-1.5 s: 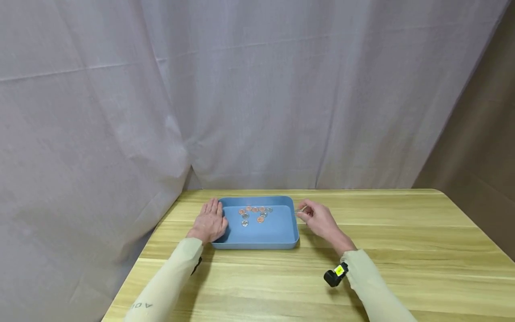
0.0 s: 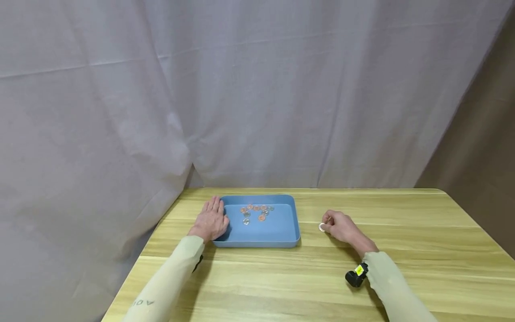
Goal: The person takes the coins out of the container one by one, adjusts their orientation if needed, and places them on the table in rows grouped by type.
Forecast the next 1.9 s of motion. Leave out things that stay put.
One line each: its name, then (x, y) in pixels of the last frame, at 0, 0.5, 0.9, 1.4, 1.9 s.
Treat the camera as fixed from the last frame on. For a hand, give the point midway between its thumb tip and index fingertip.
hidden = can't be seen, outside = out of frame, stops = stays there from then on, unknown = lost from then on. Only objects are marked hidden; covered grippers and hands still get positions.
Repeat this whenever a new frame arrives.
right hand: (330, 225) (330, 225) (332, 222) (328, 216) (312, 213)

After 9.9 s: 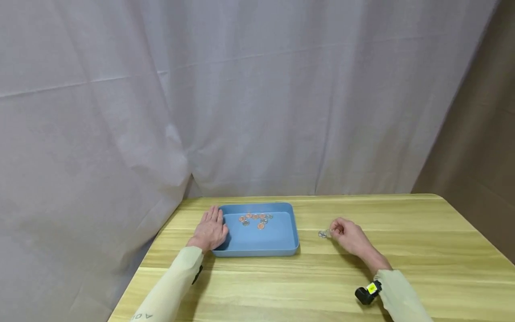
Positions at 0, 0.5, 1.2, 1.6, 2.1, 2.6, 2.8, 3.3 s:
right hand: (339, 231) (346, 235) (347, 235) (348, 236) (344, 231) (324, 221) (317, 219) (298, 215)

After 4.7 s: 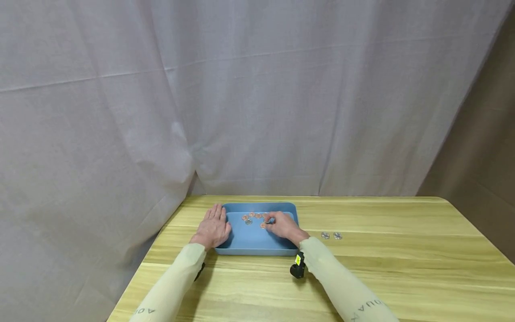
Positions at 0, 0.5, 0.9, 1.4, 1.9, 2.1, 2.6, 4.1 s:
copper coin: (263, 225) (264, 226) (264, 227) (264, 226) (264, 226) (263, 225) (264, 225) (287, 227)
right hand: (273, 224) (271, 226) (272, 226) (272, 226) (272, 226) (271, 225) (271, 228) (294, 229)

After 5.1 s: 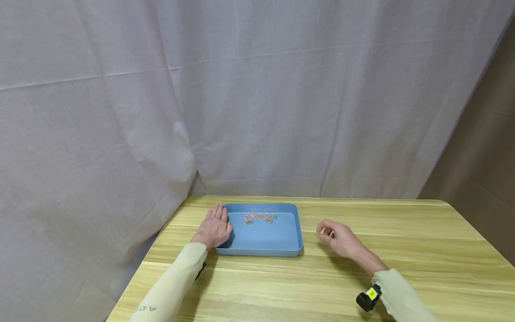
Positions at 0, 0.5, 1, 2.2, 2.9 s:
copper coin: (319, 234) (329, 243) (329, 248) stops
right hand: (326, 235) (336, 242) (337, 246) (335, 234) (311, 222)

